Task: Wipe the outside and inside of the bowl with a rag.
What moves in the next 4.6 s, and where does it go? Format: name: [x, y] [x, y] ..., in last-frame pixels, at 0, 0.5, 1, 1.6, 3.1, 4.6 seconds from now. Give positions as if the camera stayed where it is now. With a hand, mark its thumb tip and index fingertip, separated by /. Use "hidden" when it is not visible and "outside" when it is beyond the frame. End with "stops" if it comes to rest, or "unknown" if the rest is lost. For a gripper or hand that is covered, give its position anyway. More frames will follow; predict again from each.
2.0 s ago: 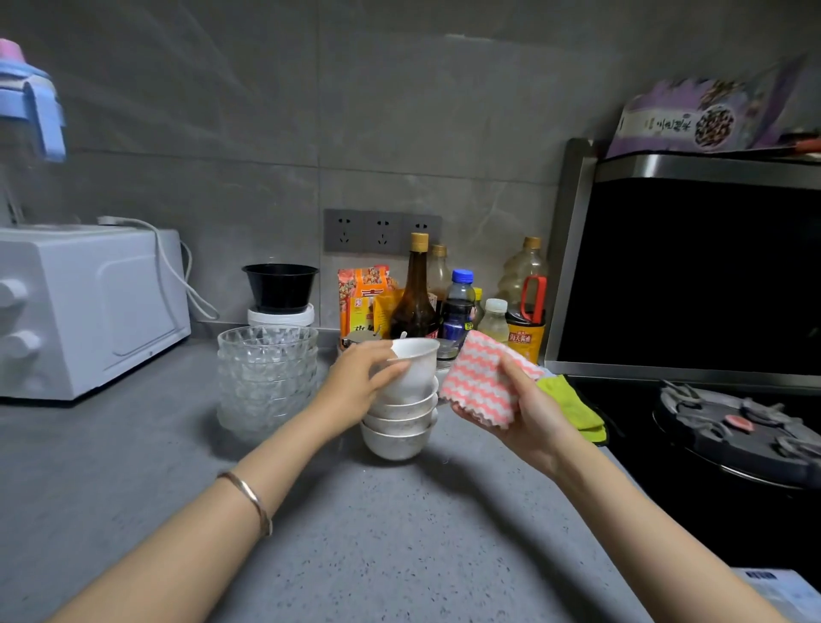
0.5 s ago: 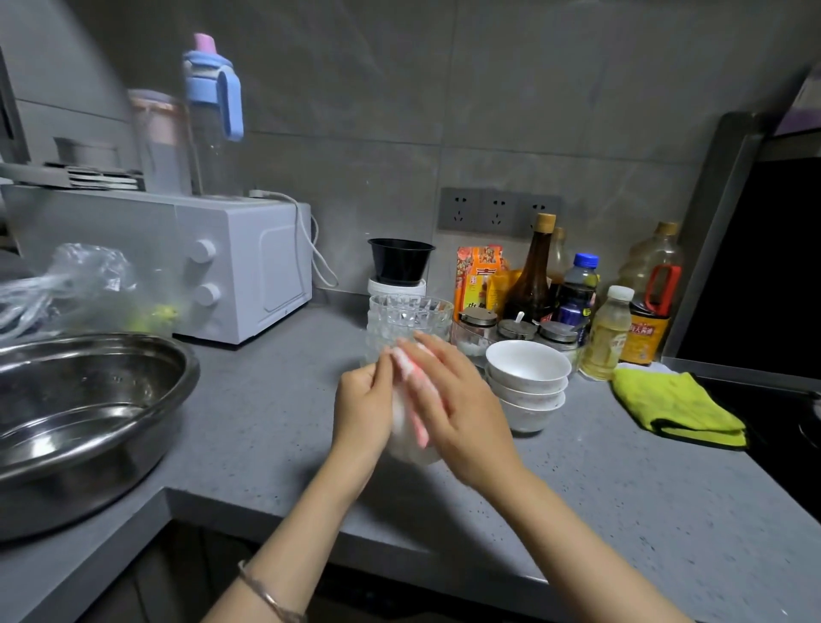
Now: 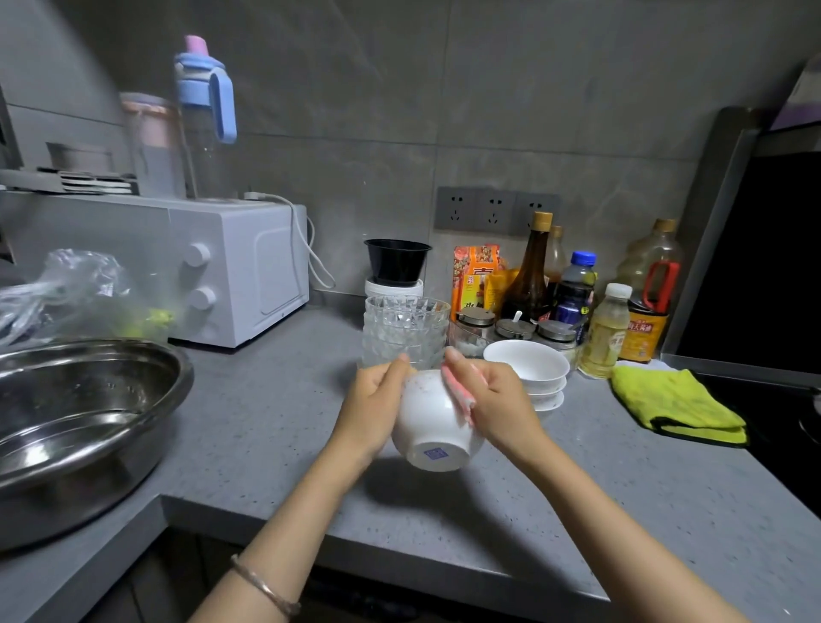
white ceramic bowl: [432, 421] [408, 428] [438, 413] [419, 400] [417, 434] [429, 412]
pink and white striped rag: [459, 392] [417, 386] [477, 386] [443, 398] [419, 393] [448, 371]
left hand: [410, 348]/[415, 387] [384, 348]/[400, 379] [398, 356]/[415, 376] [388, 344]/[402, 376] [403, 350]/[422, 377] [403, 352]/[416, 368]
right hand: [447, 344]/[462, 406] [421, 398]/[405, 349] [473, 353]/[445, 381] [446, 396]/[440, 345] [425, 406]/[409, 364] [452, 359]/[429, 337]

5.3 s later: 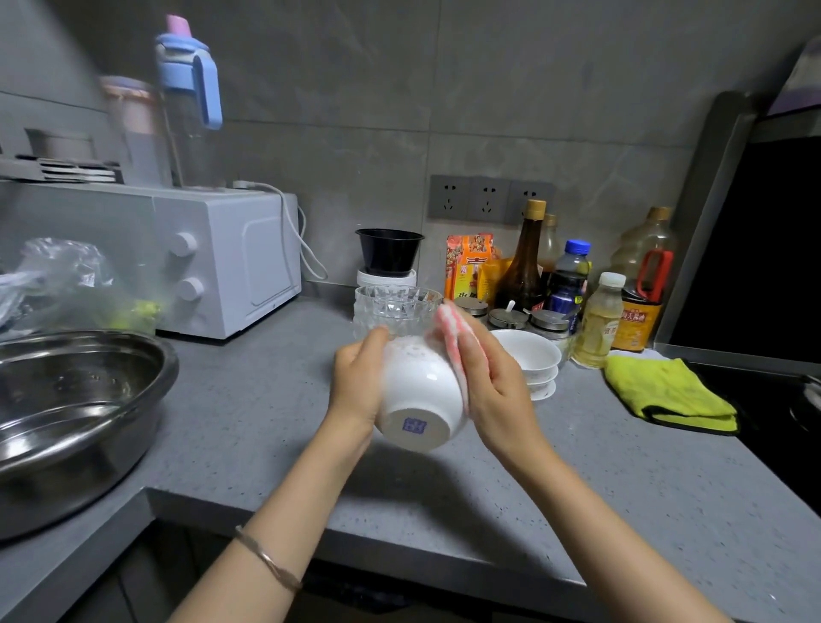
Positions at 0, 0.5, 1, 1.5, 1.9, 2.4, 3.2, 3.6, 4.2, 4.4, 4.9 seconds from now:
white ceramic bowl: [419, 393] [415, 384] [433, 367] [418, 398] [415, 374] [424, 392] [434, 376] [411, 404] [419, 401] [430, 374] [434, 373]
pink and white striped rag: [453, 343] [437, 348] [485, 349] [426, 388] [421, 408] [445, 398] [411, 431] [437, 411] [441, 409] [419, 432] [430, 425]
left hand: [386, 328]/[399, 352] [385, 336]/[397, 344] [377, 337]/[422, 364] [399, 362]/[423, 378] [380, 353]/[393, 339] [403, 366]/[417, 347] [405, 379]/[417, 344] [397, 389]/[421, 357] [395, 390]/[422, 357] [401, 390]/[413, 348] [408, 386]/[422, 352]
right hand: [459, 332]/[437, 307] [446, 339]/[426, 303] [491, 320]/[463, 317] [432, 376]/[442, 373] [438, 471]/[425, 413] [463, 435]/[448, 401] [414, 432]/[406, 443] [468, 472]/[447, 427] [468, 466]/[453, 429] [419, 428]/[409, 435] [437, 437]/[426, 438]

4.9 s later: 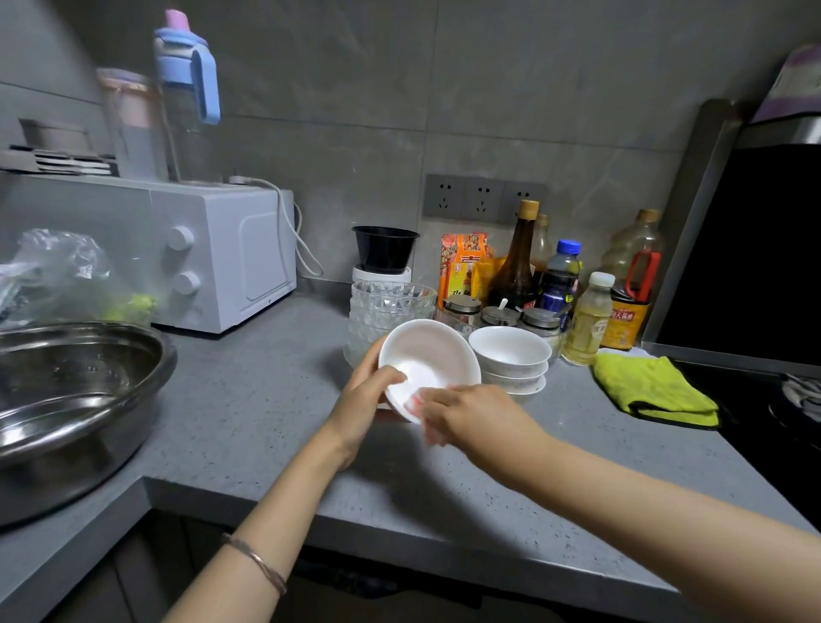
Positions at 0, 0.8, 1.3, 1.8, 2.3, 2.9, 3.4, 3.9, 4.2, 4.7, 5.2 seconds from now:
white ceramic bowl: [428, 365] [428, 364] [426, 415] [422, 381] [422, 374] [420, 380] [433, 376] [415, 369] [415, 364] [411, 373] [436, 410]
pink and white striped rag: [425, 416] [403, 419] [429, 376] [430, 390] [425, 397] [468, 344] [512, 306] [444, 374] [453, 359] [490, 372] [524, 469]
left hand: [403, 378]/[417, 345] [394, 358]/[409, 347] [417, 339]/[441, 356] [395, 344]/[422, 345] [388, 339]/[413, 337] [391, 318]/[421, 333] [406, 317]/[428, 338] [381, 332]/[405, 358] [378, 315]/[397, 341] [368, 332]/[383, 349] [403, 358]/[412, 384]
right hand: [431, 427]/[420, 428] [395, 437]/[381, 397] [483, 402]/[420, 377] [431, 467]/[432, 385] [423, 441]/[426, 392] [430, 404]/[428, 386] [484, 300]/[479, 309] [448, 404]/[426, 359] [460, 402]/[445, 350] [505, 419]/[483, 368] [519, 501]/[504, 452]

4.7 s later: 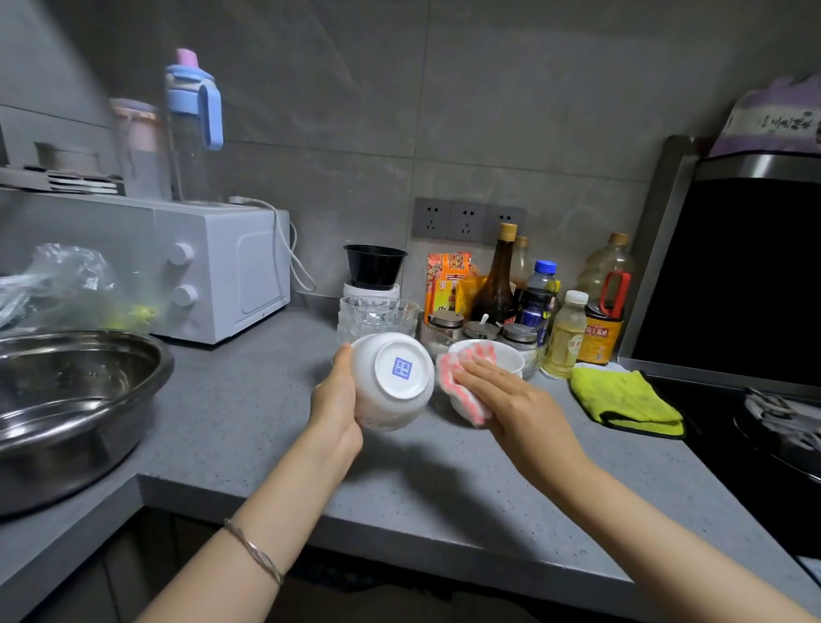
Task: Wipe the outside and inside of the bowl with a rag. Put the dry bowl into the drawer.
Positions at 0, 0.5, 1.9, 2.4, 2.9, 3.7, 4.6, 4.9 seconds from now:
white ceramic bowl: [391, 380] [414, 415] outside outside outside outside outside outside
pink and white striped rag: [462, 379] [495, 473] hidden hidden hidden hidden hidden hidden
left hand: [352, 342]/[366, 358] [383, 366]/[392, 390] outside outside outside outside outside outside
right hand: [476, 423]/[455, 375] [488, 500]/[478, 455] outside outside outside outside outside outside

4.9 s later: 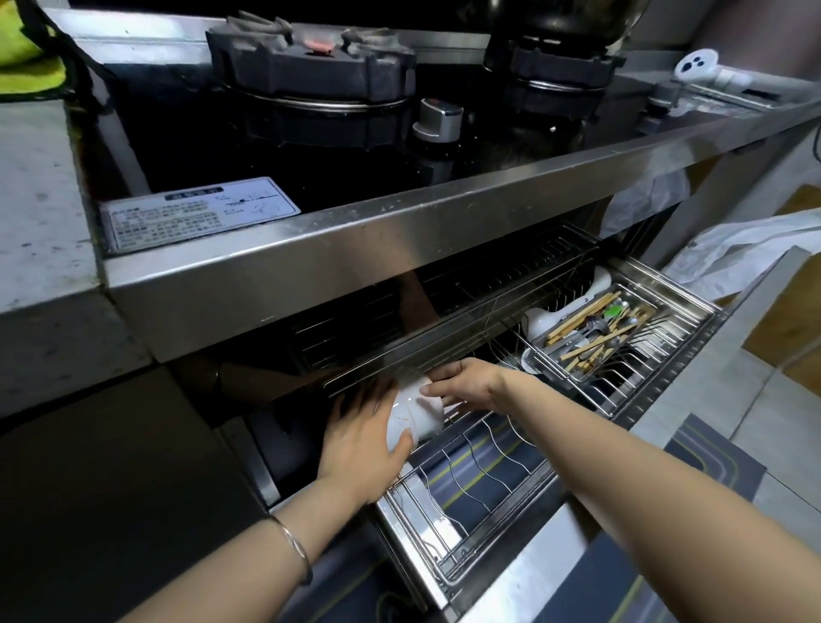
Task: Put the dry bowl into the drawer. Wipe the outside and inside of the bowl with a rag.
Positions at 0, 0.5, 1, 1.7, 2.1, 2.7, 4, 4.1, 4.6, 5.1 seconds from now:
white ceramic bowl: [423, 409] [386, 457] hidden hidden hidden hidden hidden hidden hidden hidden
left hand: [411, 426]/[397, 378] [456, 376]/[459, 381] unknown
right hand: [418, 394]/[423, 390] [509, 355]/[506, 320] unknown

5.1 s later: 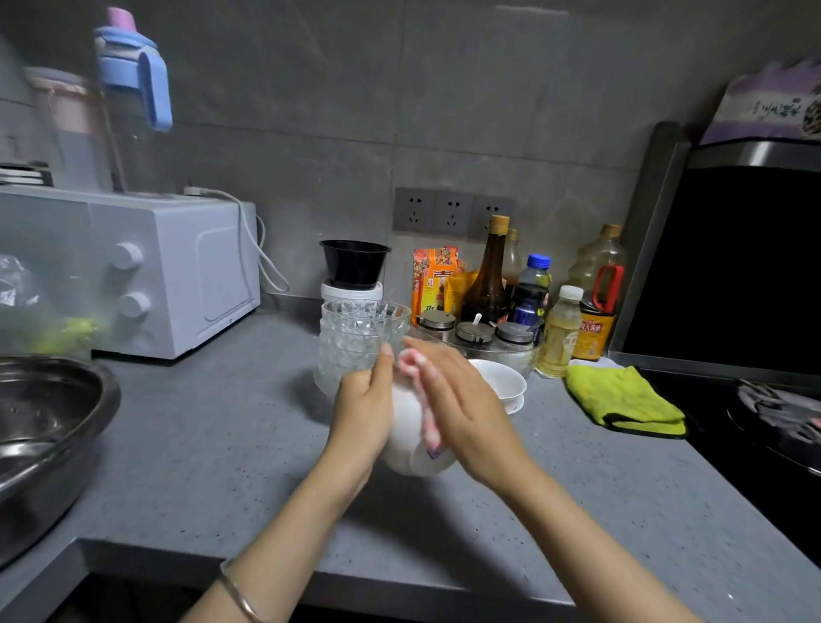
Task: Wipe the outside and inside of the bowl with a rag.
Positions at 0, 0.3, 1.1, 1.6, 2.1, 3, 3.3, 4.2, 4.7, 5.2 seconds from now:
white ceramic bowl: [410, 426] [430, 419] [404, 436] [431, 413] [413, 401] [437, 408] [420, 399] [420, 400] [411, 432] [405, 423]
pink and white striped rag: [423, 398] [479, 406] [399, 391] [470, 385] [453, 391] [473, 378] [456, 380] [468, 385] [430, 398] [410, 376]
left hand: [387, 341]/[410, 385] [392, 346]/[415, 384] [385, 352]/[411, 376] [393, 348]/[413, 373] [374, 336]/[393, 359] [405, 325]/[412, 375] [392, 327]/[407, 360] [377, 350]/[399, 368] [379, 334]/[391, 386] [379, 352]/[399, 370]
right hand: [422, 359]/[397, 340] [466, 341]/[437, 371] [408, 397]/[390, 348] [457, 334]/[446, 389] [465, 367]/[445, 326] [471, 327]/[444, 356] [469, 350]/[441, 320] [462, 338]/[436, 351] [448, 361]/[412, 368] [421, 374]/[400, 341]

